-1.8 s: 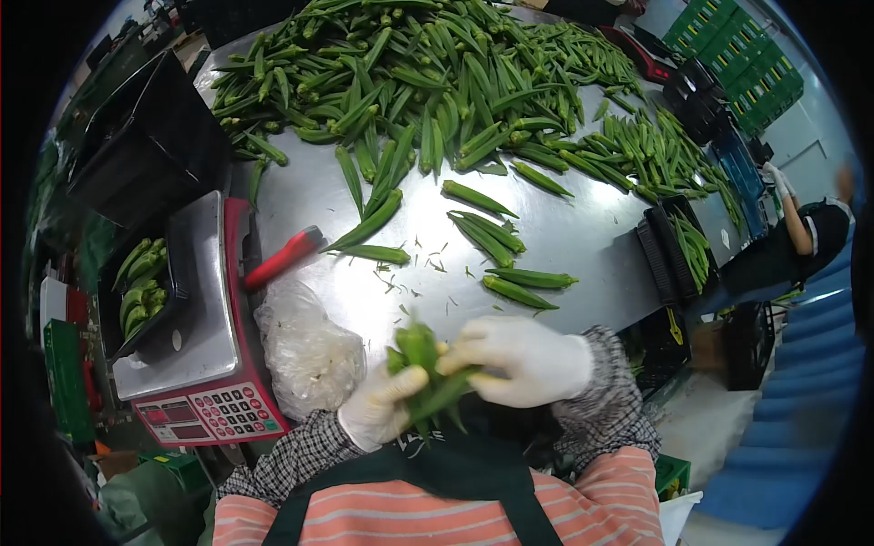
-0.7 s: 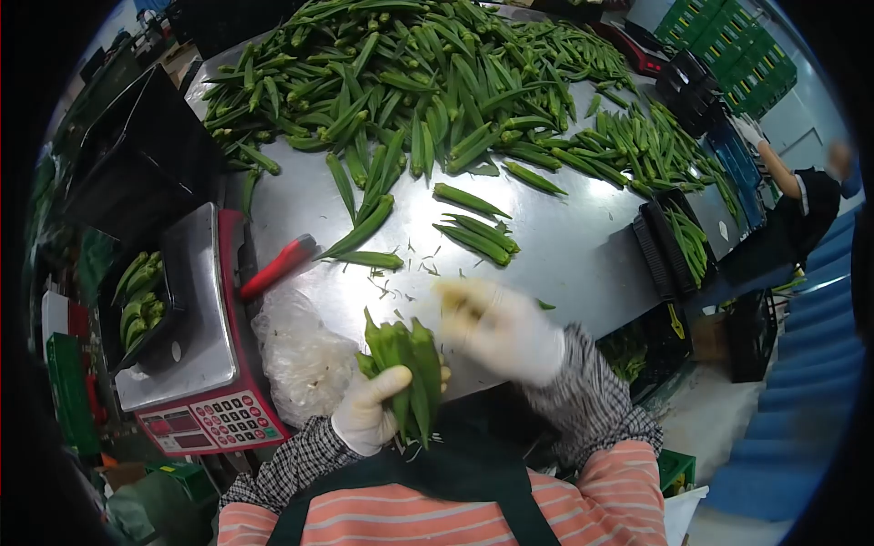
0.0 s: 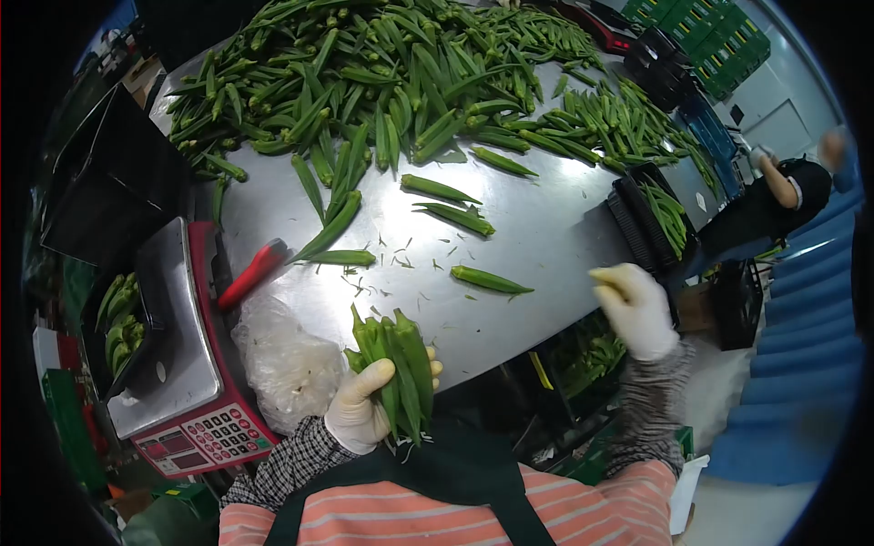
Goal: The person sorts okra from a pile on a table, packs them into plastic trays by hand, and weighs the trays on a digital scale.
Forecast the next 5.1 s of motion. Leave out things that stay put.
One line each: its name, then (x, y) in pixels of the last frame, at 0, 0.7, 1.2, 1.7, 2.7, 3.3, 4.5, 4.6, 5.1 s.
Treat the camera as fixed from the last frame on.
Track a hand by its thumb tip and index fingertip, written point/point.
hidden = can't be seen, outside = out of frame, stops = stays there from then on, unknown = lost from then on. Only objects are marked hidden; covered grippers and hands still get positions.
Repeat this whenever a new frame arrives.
bunch of okra pods: (396, 371) (391, 378) (384, 382) hidden (103, 341) stops
green okra pod: (414, 359) (411, 368) (402, 373) hidden hidden hidden hidden hidden hidden
green okra pod: (457, 218) (457, 218) (473, 224) (467, 247) (383, 238) (407, 252) (165, 295) (183, 278) (385, 209)
left hand: (386, 363)/(413, 340) (382, 371)/(408, 348) (375, 378)/(402, 351) unknown
right hand: (603, 292)/(599, 276) (524, 251)/(520, 232) (514, 231)/(503, 240) (517, 253)/(503, 254) (427, 231)/(420, 232) (441, 242)/(434, 240) (114, 249)/(113, 200) (130, 226)/(136, 217) (376, 152)/(393, 129)

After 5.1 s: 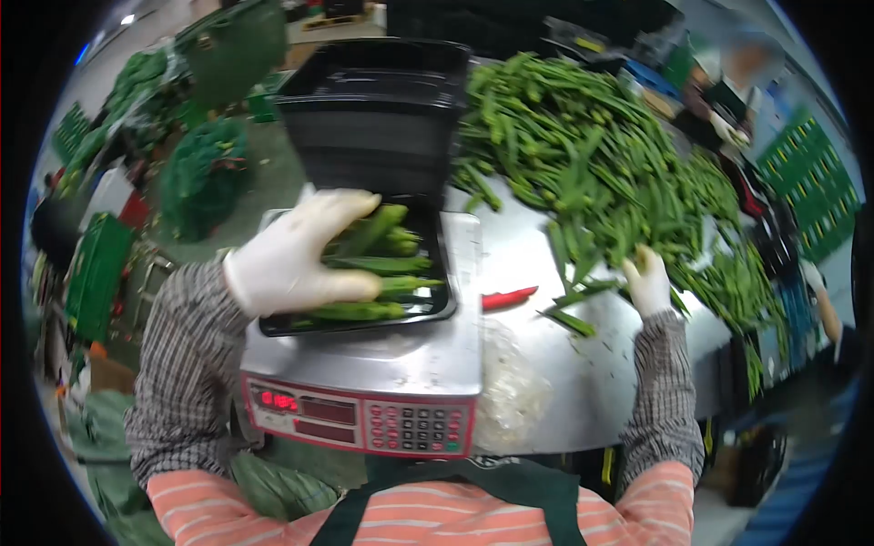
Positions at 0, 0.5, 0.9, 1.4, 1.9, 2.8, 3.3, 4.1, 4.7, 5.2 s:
black plastic tray: (366, 269) (386, 279) (619, 316) (714, 376) (731, 361) (738, 357) stops
black plastic tray: hidden hidden hidden (334, 10) (359, 283) stops
bunch of okra pods: (369, 270) (390, 283) (619, 319) (714, 378) (731, 363) stops
green okra pod: (595, 287) (595, 287) (595, 287) (595, 287) (595, 287) (595, 287) (595, 287) (599, 297) (547, 389) (550, 385)
green okra pod: (639, 300) (639, 300) (639, 300) (639, 300) (639, 300) (637, 300) (570, 381) (566, 397) (553, 392) (556, 385)
left hand: (359, 281)/(368, 205) (348, 243)/(370, 165) (323, 94)/(338, 78) (279, 75)/(281, 54) (311, 365)/(320, 335) (587, 397)/(594, 400) (579, 379)/(590, 376) (582, 379)/(595, 392) (573, 383)/(581, 375) (575, 378)/(585, 373)
right hand: (628, 260)/(641, 248) (443, 274)/(458, 281) (653, 342)/(642, 346) (724, 415)/(718, 414) (744, 393)/(748, 402) (645, 309)/(644, 299) (603, 349)/(593, 327) (631, 321)/(625, 302) (564, 246)/(573, 200) (596, 274)/(590, 249)

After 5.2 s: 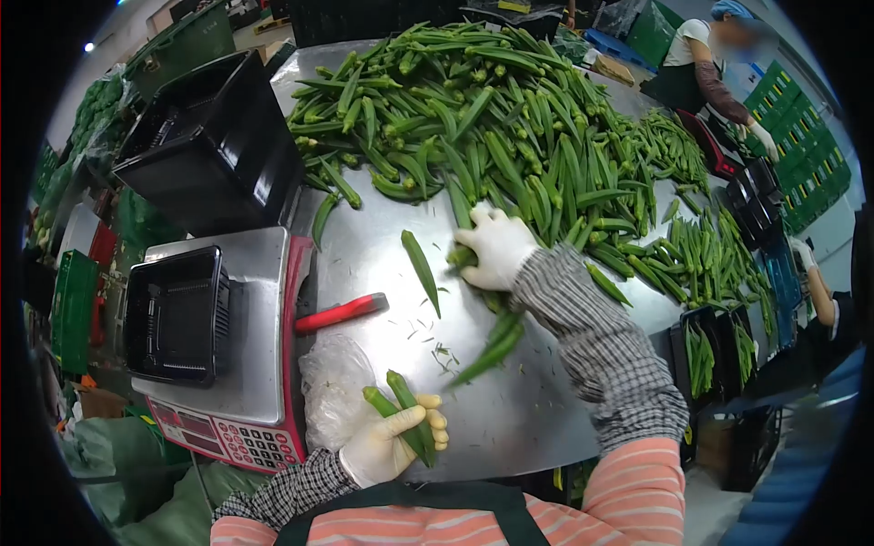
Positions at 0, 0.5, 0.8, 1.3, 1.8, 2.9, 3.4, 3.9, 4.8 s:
bunch of okra pods: (404, 416) (417, 417) (416, 423) (423, 414) (392, 410) (400, 414) (393, 421) (176, 290) (184, 312)
left hand: (415, 411)/(436, 402) (448, 425)/(454, 405) (442, 433)/(443, 414) (434, 428)/(452, 403) (423, 431)/(421, 399) (410, 433)/(422, 404) (396, 447)/(415, 406) (180, 330)/(162, 264) (451, 430)/(461, 420)
right hand: (469, 271)/(465, 239) (498, 393)/(501, 363) (508, 313)/(518, 287) (470, 416)/(447, 409) (537, 370)/(522, 359) (445, 298)/(444, 296) (467, 477)/(463, 444) (563, 329)/(568, 312) (570, 415)/(563, 403)

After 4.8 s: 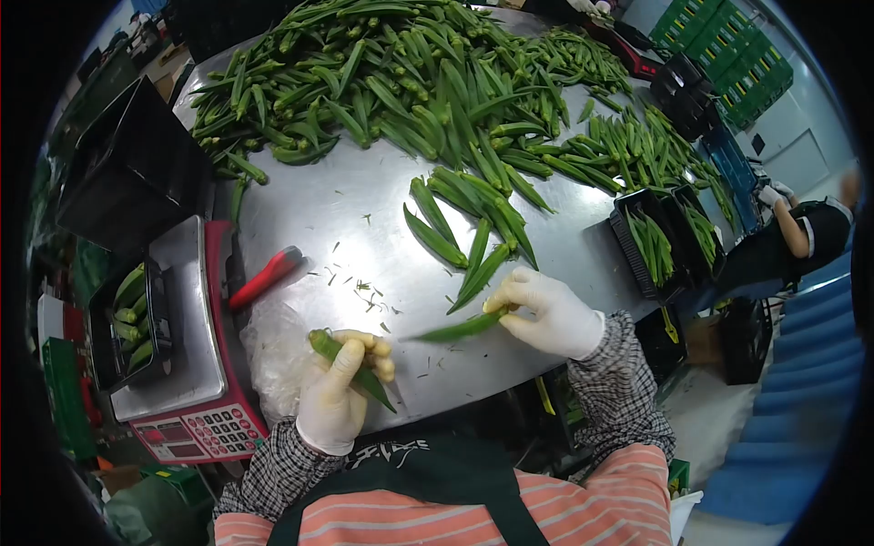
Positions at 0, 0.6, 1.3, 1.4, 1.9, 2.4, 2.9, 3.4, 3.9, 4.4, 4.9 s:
bunch of okra pods: (352, 369) (406, 375) (394, 372) (392, 370) (388, 359) (363, 369) (343, 403) (81, 311) (120, 324) stops
left hand: (364, 351)/(377, 342) (379, 335)/(409, 331) (384, 348)/(404, 322) (381, 345)/(401, 320) (397, 346)/(398, 318) (350, 368)/(364, 315) (321, 405)/(355, 356) (79, 339)/(45, 293) unknown
right hand: (503, 318)/(491, 305) (494, 273)/(474, 250) (512, 246)/(511, 224) (522, 246)/(530, 232) (407, 376)/(423, 358) (457, 243)/(451, 232) (339, 373)/(280, 360) (308, 321)/(281, 291) (239, 288)/(218, 270) (140, 304)/(124, 295) (151, 295)/(155, 284)

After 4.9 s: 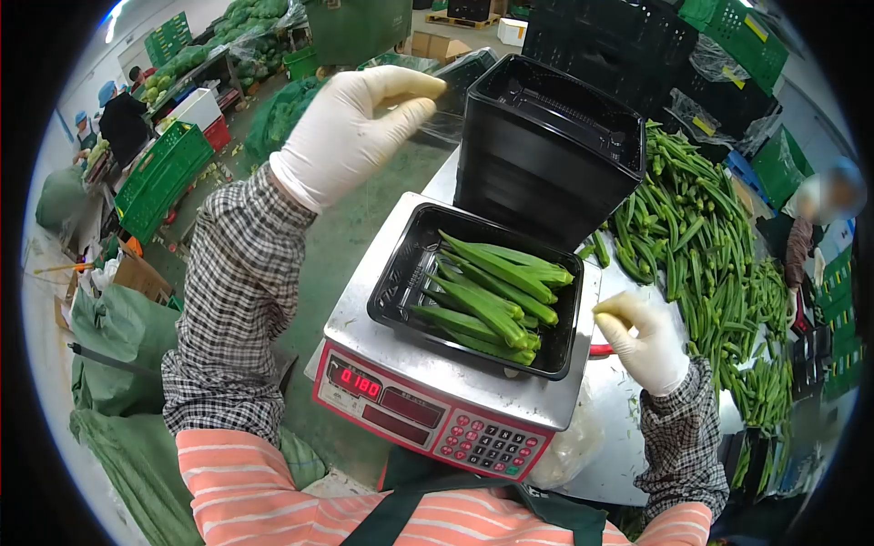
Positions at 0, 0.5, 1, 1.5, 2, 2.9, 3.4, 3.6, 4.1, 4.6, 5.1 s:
black plastic tray: (477, 289) (579, 340) (757, 456) (759, 462) stops
bunch of okra pods: (478, 317) (574, 356) (754, 458) (761, 469) (753, 467) stops
bunch of okra pods: (498, 289) (594, 335) (761, 456) (767, 467) (758, 466) stops
long green okra pod: hidden hidden hidden hidden hidden hidden (724, 324) (760, 395) hidden hidden hidden
left hand: (425, 109)/(440, 93) (552, 138)/(558, 129) (533, 151)/(552, 92) (597, 425)/(618, 369) (618, 450)/(639, 436) (629, 470)/(644, 458) (623, 477)/(638, 462) (633, 489)/(644, 477) (638, 502)/(645, 494) (631, 497)/(637, 490) (647, 472)/(642, 475)
right hand: (600, 325)/(599, 316) (645, 381)/(633, 375) (746, 490)/(743, 489) (751, 446)/(762, 440) (727, 287)/(743, 283) (709, 284)/(711, 285) (725, 306)/(719, 315) (759, 429)/(751, 437) (731, 484)/(739, 472) (660, 415)/(681, 381) (691, 452)/(707, 436)

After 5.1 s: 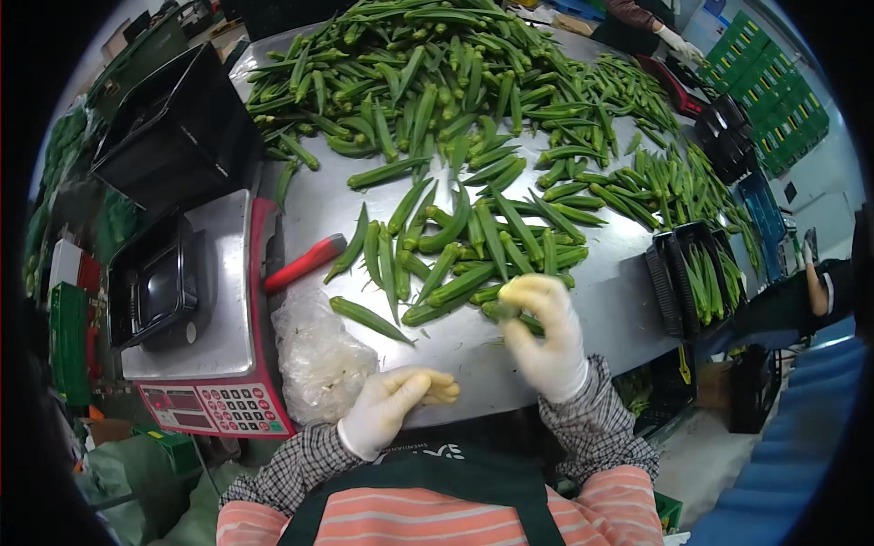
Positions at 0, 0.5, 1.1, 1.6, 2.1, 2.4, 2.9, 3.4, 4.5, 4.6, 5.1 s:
bunch of okra pods: (516, 314) (392, 379) (371, 384) (372, 400) (392, 389) (383, 394) (397, 397) (405, 395) (419, 379) stops
left hand: (426, 385)/(448, 384) (370, 358)/(408, 345) (355, 359)/(383, 358) (358, 371)/(387, 371) (377, 372)/(404, 358) (362, 369)/(393, 358) (376, 384)/(410, 356) (392, 383)/(421, 360) (404, 367)/(430, 341) stops
right hand: (504, 327)/(506, 296) (438, 237)/(421, 227) (642, 355)/(648, 328) (468, 285)/(456, 265) (447, 305)/(431, 287) (460, 266)/(448, 251) (419, 282)/(421, 268) (665, 377)/(686, 362) (537, 326)/(545, 308) (549, 317)/(544, 308) (542, 348)/(549, 313)

